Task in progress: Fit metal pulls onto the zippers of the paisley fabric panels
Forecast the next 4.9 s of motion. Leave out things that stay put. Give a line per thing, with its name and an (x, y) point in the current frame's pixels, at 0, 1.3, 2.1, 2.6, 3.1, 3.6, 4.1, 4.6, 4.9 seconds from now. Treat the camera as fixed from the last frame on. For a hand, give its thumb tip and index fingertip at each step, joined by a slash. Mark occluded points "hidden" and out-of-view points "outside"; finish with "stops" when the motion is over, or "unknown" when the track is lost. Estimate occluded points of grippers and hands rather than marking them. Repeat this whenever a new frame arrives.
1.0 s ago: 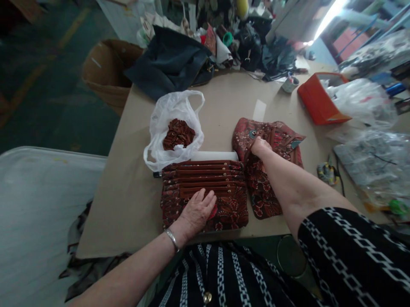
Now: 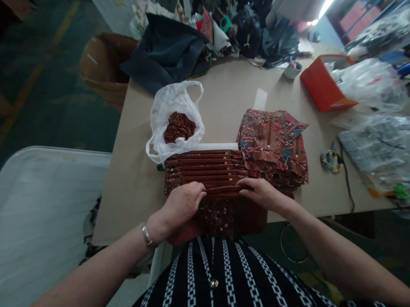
paisley fabric zipper panel: (219, 211) (212, 203) hidden hidden hidden hidden hidden hidden hidden
paisley fabric zipper panel: (270, 138) (271, 136) (210, 207) (213, 205) (213, 206) hidden hidden hidden hidden
paisley fabric zipper panel: hidden hidden (266, 142) (266, 142) (265, 143) (214, 201) (211, 212) (210, 211) (212, 208)
left hand: (204, 194)/(202, 197) (207, 196)/(218, 189) (209, 194)/(206, 196) (216, 202)/(220, 197) (214, 203)/(221, 198) (222, 213)/(229, 197) (205, 201)/(201, 202) (211, 208)/(218, 201) (214, 215)/(220, 206)
right hand: (241, 192)/(236, 188) (269, 133)/(268, 129) (239, 192)/(239, 195) (240, 184)/(241, 186) (262, 144)/(261, 140) (259, 209)/(250, 211) (241, 202)/(241, 205) (239, 196)/(240, 201) (248, 182)/(247, 182)

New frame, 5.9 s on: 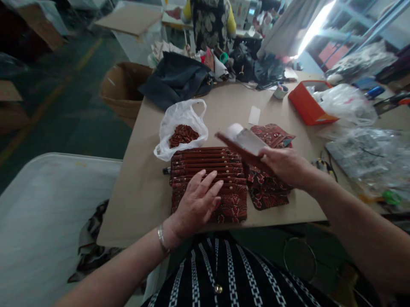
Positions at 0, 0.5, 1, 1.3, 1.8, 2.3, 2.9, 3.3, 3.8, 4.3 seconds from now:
paisley fabric zipper panel: (247, 149) (212, 206) (211, 207) (210, 208) (210, 208) hidden hidden hidden hidden hidden
paisley fabric zipper panel: hidden (263, 153) (263, 153) (262, 153) (258, 151) (213, 217) (213, 210) stops
paisley fabric zipper panel: hidden hidden hidden hidden hidden (270, 148) (270, 148) (270, 148) (261, 145) (248, 173)
left hand: (215, 200)/(222, 185) (207, 201)/(205, 199) (212, 197)/(218, 191) (213, 203)/(221, 198) (214, 202)/(223, 192) (214, 211)/(209, 214) (210, 195)/(208, 195) (215, 212)/(223, 203) (216, 215)/(223, 203) (213, 205)/(220, 194)
right hand: (259, 171)/(255, 169) (237, 196)/(238, 199) (233, 190)/(235, 193) (253, 157)/(256, 155) (259, 152)/(257, 146) (238, 214)/(234, 213) (234, 194)/(236, 197) (257, 155)/(258, 154) (265, 157)/(264, 159) (259, 180)/(254, 183)

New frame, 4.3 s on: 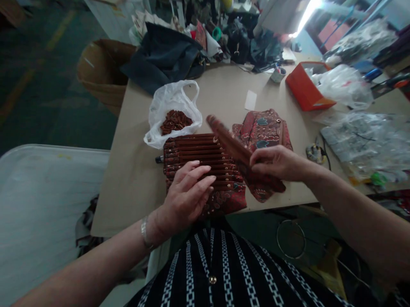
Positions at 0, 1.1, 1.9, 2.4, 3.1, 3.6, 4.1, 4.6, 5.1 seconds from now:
paisley fabric zipper panel: (243, 155) (209, 198) (210, 200) (210, 200) hidden hidden hidden hidden hidden
paisley fabric zipper panel: (269, 132) (269, 132) (269, 137) (246, 137) (209, 201) (205, 205) stops
black-handled metal hammer: (160, 160) (160, 160) (160, 160) (160, 160) (160, 160) (160, 160) (160, 160) (147, 166) (128, 175)
left hand: (207, 190)/(214, 179) (215, 201)/(222, 195) (210, 199)/(221, 194) (220, 192)/(231, 180) (208, 194)/(205, 196) (214, 207)/(220, 200) (199, 186)/(201, 183) unknown
right hand: (254, 163)/(250, 167) (232, 188)/(234, 191) (281, 137)/(282, 140) (278, 160)/(278, 161) (235, 195)/(237, 198) (234, 194)/(237, 198) (233, 187)/(238, 189) (159, 165)/(156, 169) (190, 140)/(188, 143)

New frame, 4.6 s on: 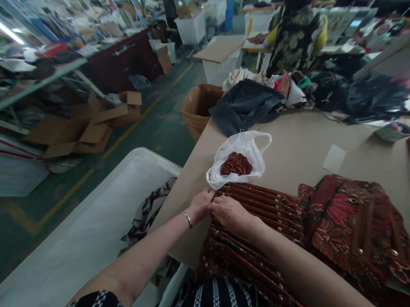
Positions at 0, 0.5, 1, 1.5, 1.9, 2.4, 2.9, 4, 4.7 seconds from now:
black-handled metal hammer: (205, 207) (191, 220) (209, 219) stops
handful of brown zipper pulls: hidden hidden (236, 157) (235, 157) (234, 157) (253, 178) (261, 186) (266, 191) (267, 191)
brown zipper pull with metal ring: hidden hidden hidden hidden hidden hidden (268, 181) (275, 190) (274, 190)
right hand: (215, 214)/(210, 214) (252, 198)/(247, 199) (275, 252)/(269, 250) (282, 259)/(275, 257) (278, 238)/(270, 239) (269, 175)/(267, 174) (273, 179)/(274, 184) (283, 194)/(276, 192) (281, 193)/(276, 192)

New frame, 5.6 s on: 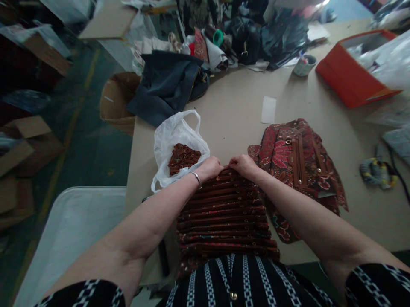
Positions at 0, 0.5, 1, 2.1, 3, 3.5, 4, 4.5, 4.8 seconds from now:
handful of brown zipper pulls: (217, 172) (211, 175) (218, 185) (217, 183) (212, 183) (213, 185) (210, 181) (214, 192) (214, 196)
brown zipper pull with metal ring: hidden hidden hidden hidden hidden hidden hidden (220, 186) (227, 180)
left hand: (225, 169)/(221, 174) (221, 168)/(218, 173) (227, 169)/(226, 179) (227, 174)/(223, 180) (216, 175)/(217, 181) (221, 177)/(219, 181) (217, 171)/(215, 177) (223, 176)/(221, 184) (226, 179)/(222, 185)
right hand: (232, 165)/(229, 166) (230, 167)/(227, 168) (222, 180)/(226, 182) (232, 173)/(228, 173) (233, 173)/(229, 174) (229, 174)/(228, 175) (233, 169)/(228, 169) (221, 192)/(223, 194) (230, 181)/(230, 182)

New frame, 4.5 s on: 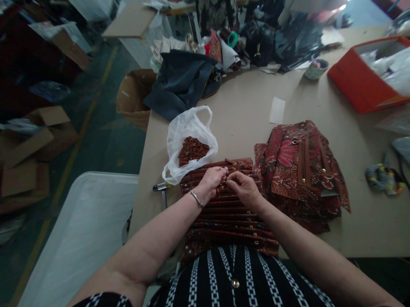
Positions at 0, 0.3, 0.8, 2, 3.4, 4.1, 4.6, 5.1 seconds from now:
handful of brown zipper pulls: (221, 182) (220, 186) (225, 179) (227, 178) (220, 176) (218, 180) (227, 183) (229, 178)
brown zipper pull with metal ring: (227, 177) (234, 171) (236, 164) (235, 169) (229, 169) (231, 169) hidden hidden
brown zipper pull with metal ring: hidden hidden hidden hidden hidden (225, 171) (239, 171) (238, 174)
left hand: (230, 168)/(227, 175) (233, 171)/(229, 177) (236, 166)/(233, 169) (232, 173)/(230, 178) (226, 169)/(225, 176) (228, 168)/(227, 173) (240, 171)/(236, 177) (237, 175)/(235, 180)
right hand: (228, 181)/(230, 184) (236, 172)/(236, 174) (237, 164)/(237, 165) (241, 172)/(239, 174) (234, 173)/(233, 175) (236, 177)/(235, 175) (239, 172)/(240, 173) (240, 177)/(239, 176)

